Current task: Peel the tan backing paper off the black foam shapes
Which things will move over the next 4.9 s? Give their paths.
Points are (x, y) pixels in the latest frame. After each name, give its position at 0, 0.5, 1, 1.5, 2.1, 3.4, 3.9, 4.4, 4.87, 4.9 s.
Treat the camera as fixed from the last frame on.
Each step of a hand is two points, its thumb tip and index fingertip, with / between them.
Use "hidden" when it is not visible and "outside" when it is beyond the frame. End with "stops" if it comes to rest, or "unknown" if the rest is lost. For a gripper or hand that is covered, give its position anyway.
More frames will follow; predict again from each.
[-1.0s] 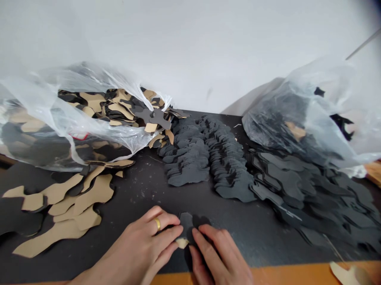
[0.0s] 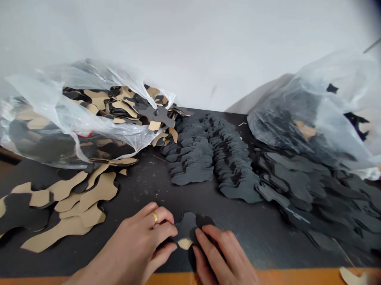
black foam shape: (188, 227) (194, 227) (195, 228) (191, 228) (185, 216) (188, 230) (187, 229) (189, 234) (194, 234) (193, 234)
tan backing paper: (185, 243) (190, 243) (191, 244) (191, 256) (174, 259) (265, 265) stops
left hand: (169, 235)/(176, 239) (187, 237)/(196, 239) (186, 236)/(197, 237) (184, 223)/(191, 224) (174, 231)/(192, 215) (170, 242)/(170, 243) (164, 241)/(178, 227) (169, 243)/(188, 216) (180, 240)/(179, 249) (180, 241)/(179, 252)
right hand: (202, 246)/(197, 233) (207, 247)/(201, 239) (210, 247)/(203, 240) (214, 248)/(197, 235) (200, 227)/(190, 236) (210, 240)/(203, 236) (211, 244)/(206, 238) (211, 246)/(205, 224) (198, 244)/(198, 249) (197, 244)/(199, 256)

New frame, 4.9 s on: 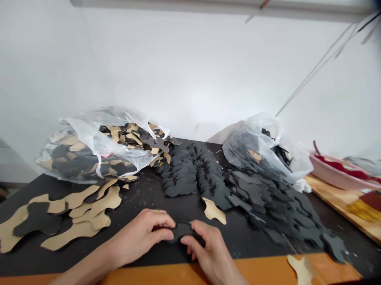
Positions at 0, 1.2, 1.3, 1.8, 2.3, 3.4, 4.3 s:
black foam shape: (182, 231) (165, 193) (164, 196) (181, 192) (187, 196) (176, 199) (176, 199)
black foam shape: (38, 219) (38, 219) (38, 219) (38, 219) (38, 219) (38, 219) (55, 215)
left hand: (172, 233)/(172, 242) (158, 203)/(167, 204) (151, 203)/(160, 201) (50, 220)/(41, 204) (74, 204)/(76, 186) (182, 187)/(182, 169) (68, 206)/(59, 198)
right hand: (185, 235)/(186, 245) (189, 191)/(189, 190) (189, 191)/(191, 193) (194, 187)/(195, 192) (193, 191)/(194, 186) (183, 197)/(188, 180) (185, 224)/(183, 215)

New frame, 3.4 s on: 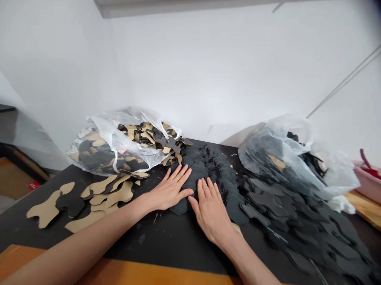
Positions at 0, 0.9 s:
left hand: (191, 189)/(192, 170) (88, 195)/(82, 186)
right hand: (191, 199)/(198, 182) (191, 228)/(190, 219)

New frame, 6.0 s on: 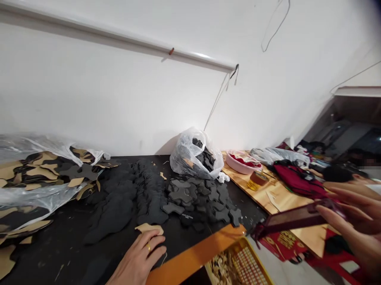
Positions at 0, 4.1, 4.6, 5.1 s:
black foam shape: hidden hidden (135, 271) (146, 265)

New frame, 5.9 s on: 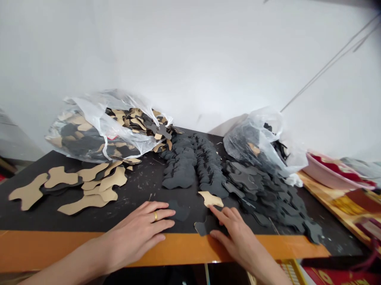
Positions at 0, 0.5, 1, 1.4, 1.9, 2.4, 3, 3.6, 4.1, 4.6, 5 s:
tan backing paper: (211, 199) (210, 215) (251, 240) (251, 240) (251, 240) (251, 240) (251, 240) (251, 240) (251, 240) hidden hidden
black foam shape: (209, 226) (207, 238) (198, 259) (181, 201) (177, 199) (176, 204) (175, 199) (176, 196) (176, 207) (175, 214) (174, 211)
tan backing paper: hidden hidden hidden hidden hidden hidden (178, 198) (177, 206) (177, 213) (176, 216) (174, 218)
left hand: (161, 232)/(175, 227) (203, 266)/(208, 242) (186, 256)/(198, 253) (178, 197)/(180, 189) (175, 194)/(173, 197) (173, 200)/(172, 202) (175, 197)/(172, 201) (172, 189)/(173, 186) (167, 214)/(172, 213) (164, 221)/(172, 217) (165, 218)/(171, 212)
right hand: (218, 228)/(209, 207) (221, 235)/(215, 215) (214, 253)/(209, 241) (185, 199)/(182, 192) (180, 195)/(181, 183) (179, 199)/(180, 188) (188, 200)/(177, 201) (189, 192)/(184, 194) (178, 199)/(175, 197) (181, 225)/(179, 214) (183, 219)/(177, 212)

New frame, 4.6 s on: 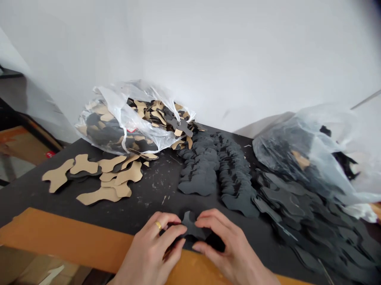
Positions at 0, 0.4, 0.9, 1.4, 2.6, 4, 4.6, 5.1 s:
black foam shape: (190, 226) (188, 221) (188, 219) (185, 220) (188, 220) (190, 221) (185, 212) (187, 217)
tan backing paper: (191, 230) (189, 231) (189, 230) (189, 229) (189, 229) (189, 231) (181, 220) hidden
left hand: (176, 233)/(187, 231) (179, 230)/(186, 223) (177, 230)/(185, 220) (174, 228)/(183, 205) (173, 229)/(186, 218) (177, 227)/(186, 229) (176, 223)/(188, 215) (174, 226)/(184, 218)
right hand: (196, 242)/(195, 228) (198, 234)/(192, 225) (197, 232)/(191, 223) (198, 231)/(190, 223) (206, 232)/(190, 222) (206, 233)/(191, 224) (197, 222)/(190, 224) outside

